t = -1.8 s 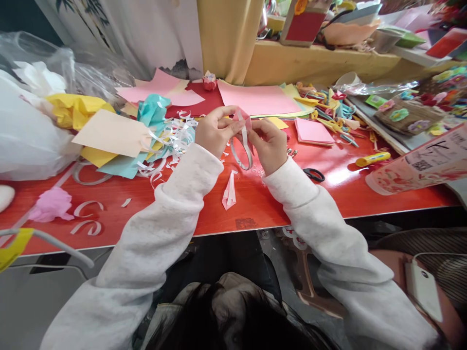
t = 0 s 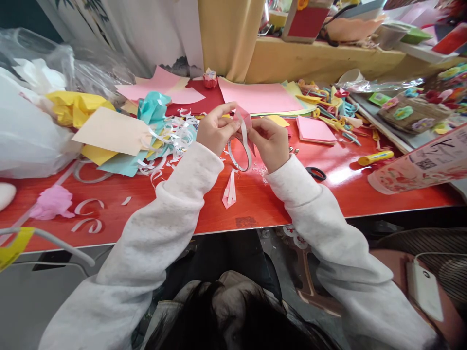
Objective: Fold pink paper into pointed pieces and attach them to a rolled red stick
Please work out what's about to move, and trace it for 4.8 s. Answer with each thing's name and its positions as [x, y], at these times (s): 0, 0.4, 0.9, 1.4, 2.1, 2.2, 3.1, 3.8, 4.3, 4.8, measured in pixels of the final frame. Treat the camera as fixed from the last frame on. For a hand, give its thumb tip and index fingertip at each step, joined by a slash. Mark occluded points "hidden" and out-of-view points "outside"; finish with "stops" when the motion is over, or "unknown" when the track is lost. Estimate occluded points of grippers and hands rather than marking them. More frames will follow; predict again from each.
thin white tape roll: [240, 152] [237, 153] [233, 162] [234, 164] [242, 155] [240, 155] [242, 155] [241, 156] [244, 161] [242, 161]
left hand: [240, 122]/[241, 107] [238, 122]/[240, 105] [241, 126]/[243, 124] [242, 124]/[244, 128] [246, 131]/[252, 112] [246, 132]/[251, 112] [242, 124]/[239, 106] [243, 122]/[245, 121] [242, 122]/[245, 115] [243, 129]/[246, 121]

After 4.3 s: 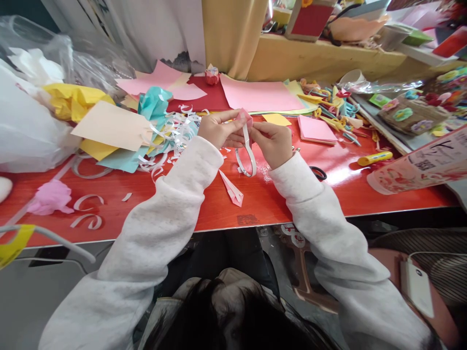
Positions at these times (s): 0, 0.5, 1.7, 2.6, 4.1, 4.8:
folded pink paper piece: [244, 121] [244, 121] [245, 121] [248, 118] [214, 98] [214, 97]
thin white tape roll: [246, 158] [245, 159] [246, 162] [240, 159] [244, 147] [245, 149]
left hand: [245, 120]/[248, 112] [246, 126]/[249, 118] [248, 125]/[245, 122] [247, 109]/[246, 121] [211, 84]/[207, 98] [212, 84]/[209, 97]
right hand: [246, 128]/[241, 135] [246, 127]/[242, 135] [246, 128]/[242, 134] [250, 124]/[246, 135] [237, 133]/[254, 154] [235, 136]/[253, 154]

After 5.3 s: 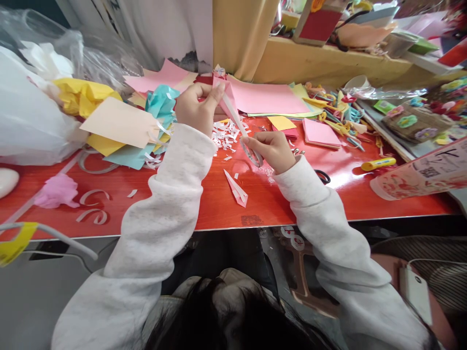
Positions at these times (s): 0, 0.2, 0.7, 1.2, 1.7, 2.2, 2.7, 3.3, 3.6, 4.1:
folded pink paper piece: [224, 97] [226, 97] [235, 114] [245, 159] [248, 159] [244, 161] [238, 157] [238, 158] [238, 158] [244, 158]
thin white tape roll: [252, 151] [251, 151] [277, 99] [279, 102] [277, 108] [281, 116] [282, 118] [274, 113] [273, 114] [265, 108]
left hand: [223, 83]/[221, 97] [225, 84]/[223, 96] [239, 75]/[244, 109] [265, 144]/[255, 147] [261, 136]/[256, 139] [262, 133]/[256, 139] [261, 130]/[256, 138] [260, 128]/[255, 139] [257, 126]/[254, 138] [261, 132]/[255, 140]
right hand: [242, 137]/[258, 156] [241, 139]/[256, 157] [267, 120]/[262, 120] [264, 126]/[259, 122] [261, 127]/[257, 126] [259, 130]/[255, 126] [260, 131]/[254, 126] [258, 134]/[256, 137] [257, 135]/[255, 139] [257, 131]/[252, 130]

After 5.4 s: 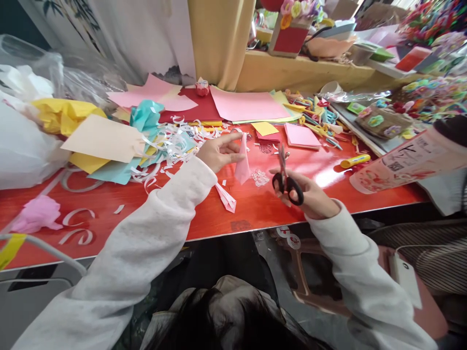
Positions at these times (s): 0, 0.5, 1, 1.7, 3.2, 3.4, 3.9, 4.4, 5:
folded pink paper piece: [243, 167] [248, 173] [252, 177] [253, 177] [255, 182] [254, 181] [254, 182] [254, 184] [238, 191]
thin white tape roll: [244, 143] [242, 145] [244, 146] [246, 146] [249, 148] [248, 147] [247, 148] [248, 150] [250, 159]
black-handled scissors: [285, 175] [261, 179] [262, 179] [262, 178] [263, 179] [263, 178] [262, 178] [263, 177] [266, 182]
left hand: [244, 158]/[244, 134] [251, 164]/[252, 140] [256, 168]/[255, 145] [259, 170]/[252, 145] [256, 174]/[252, 146] [256, 174]/[251, 146] [256, 174]/[251, 146] [256, 174]/[252, 147] [244, 185]/[250, 158]
right hand: [288, 194]/[272, 172] [265, 188]/[255, 192] [261, 185]/[259, 194] [260, 185]/[259, 194] [260, 182]/[260, 194] [259, 183]/[260, 194] [258, 183]/[261, 194] [259, 182]/[263, 192] [264, 188]/[257, 188]

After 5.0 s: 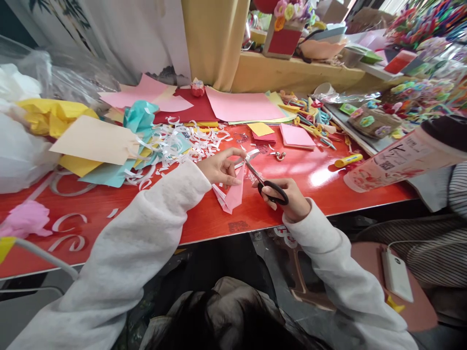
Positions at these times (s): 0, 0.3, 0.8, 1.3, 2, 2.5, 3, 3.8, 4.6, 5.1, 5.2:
folded pink paper piece: [235, 192] [227, 193] [230, 187] [228, 173] [236, 198] [233, 190] [234, 184] [246, 194] [227, 198] hidden hidden
thin white tape roll: [247, 159] [248, 162] [248, 157] [246, 162] [249, 164] [250, 160] [247, 153] [251, 159] [248, 163] [252, 168] [254, 172]
black-handled scissors: [263, 183] [264, 187] [262, 184] [269, 182] [267, 174] [276, 167] [273, 178] [261, 178] [270, 186] [288, 187] [288, 187]
left hand: [241, 186]/[247, 159] [234, 190]/[248, 165] [238, 179]/[252, 155] [236, 168]/[243, 170] [252, 176]/[249, 174] [248, 167]/[245, 169] [248, 162]/[248, 154] [258, 172]/[236, 159] [250, 183]/[237, 165] [254, 174]/[257, 164] [265, 181]/[263, 172]
right hand: [261, 188]/[255, 188] [262, 192]/[254, 194] [267, 188]/[247, 189] [291, 180]/[255, 193] [274, 157]/[259, 193] [294, 156]/[265, 188] [291, 188]/[256, 186] [270, 184]/[248, 184] [280, 191]/[262, 193] [287, 204]/[267, 182] [288, 202]/[264, 181]

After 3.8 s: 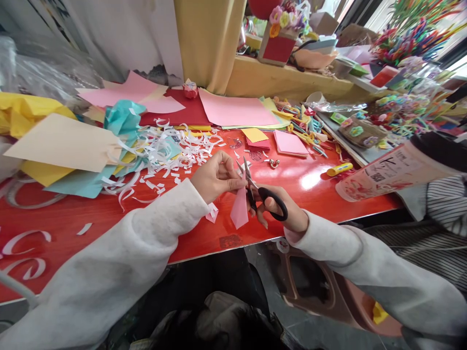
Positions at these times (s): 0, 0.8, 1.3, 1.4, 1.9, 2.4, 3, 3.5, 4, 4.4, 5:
folded pink paper piece: [239, 207] [218, 211] hidden hidden hidden [221, 199] [246, 187] stops
thin white tape roll: [244, 171] [241, 175] [246, 179] [248, 183] [243, 156] [249, 161] [260, 163] [248, 156] [237, 164] [234, 168] [237, 175]
black-handled scissors: [255, 192] [265, 200] [284, 201] [283, 200] [297, 192] [278, 157] [294, 147] [299, 149] [266, 180] [266, 182] [272, 185]
left hand: [252, 185]/[229, 170] [243, 197]/[230, 177] [248, 186]/[251, 174] [259, 194]/[258, 183] [240, 166]/[235, 166] [259, 172]/[250, 171] [242, 171]/[242, 164] [249, 162]/[254, 151] [246, 149]/[252, 149] [242, 154]/[258, 148] [241, 161]/[258, 155]
right hand: [266, 201]/[241, 196] [276, 208]/[257, 206] [283, 220]/[261, 193] [284, 219]/[258, 192] [290, 205]/[283, 175] [256, 165]/[267, 154] [272, 149]/[285, 142] [280, 147]/[288, 139] [253, 193]/[249, 179] [252, 196]/[250, 185] [258, 196]/[258, 190]

